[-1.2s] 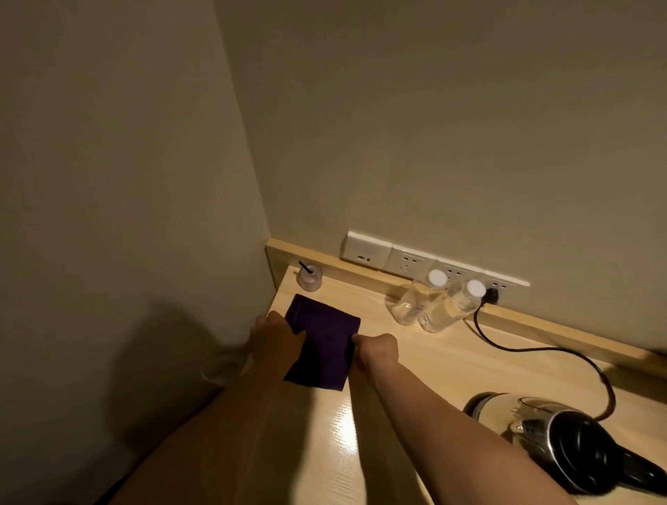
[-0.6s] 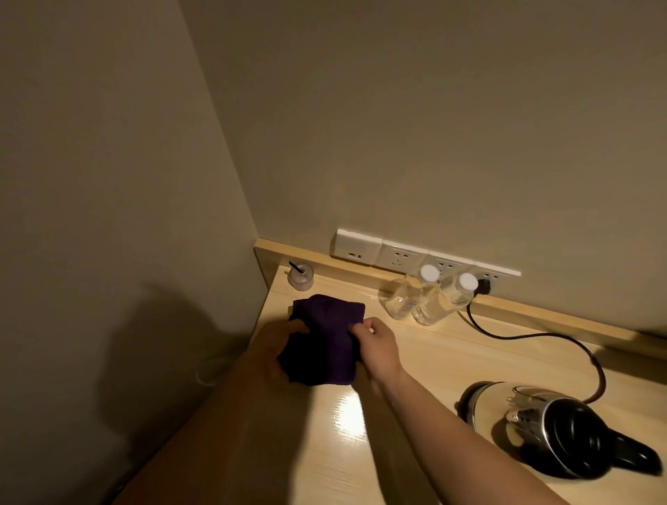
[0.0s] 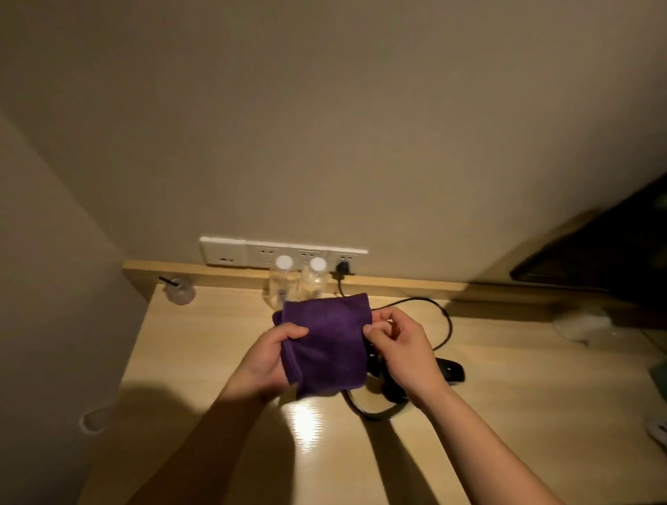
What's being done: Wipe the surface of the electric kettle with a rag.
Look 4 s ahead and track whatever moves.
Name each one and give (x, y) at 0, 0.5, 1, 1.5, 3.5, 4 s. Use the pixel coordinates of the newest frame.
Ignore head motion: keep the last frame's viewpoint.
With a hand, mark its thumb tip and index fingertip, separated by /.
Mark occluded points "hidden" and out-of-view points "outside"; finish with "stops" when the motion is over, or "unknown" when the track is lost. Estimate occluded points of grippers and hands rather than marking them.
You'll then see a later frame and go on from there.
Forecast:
purple rag: (325, 345) (387, 330) (418, 335) (383, 334) (418, 434) outside
left hand: (316, 341)/(330, 323) (403, 323)/(403, 330) (434, 340)/(425, 354) (381, 333)/(394, 342) (436, 436)/(427, 423) outside/(372, 485)
right hand: (368, 326)/(365, 321) (410, 368)/(408, 345) (412, 368)/(412, 342) (415, 367)/(409, 342) (410, 371)/(407, 345) (416, 416)/(400, 401)

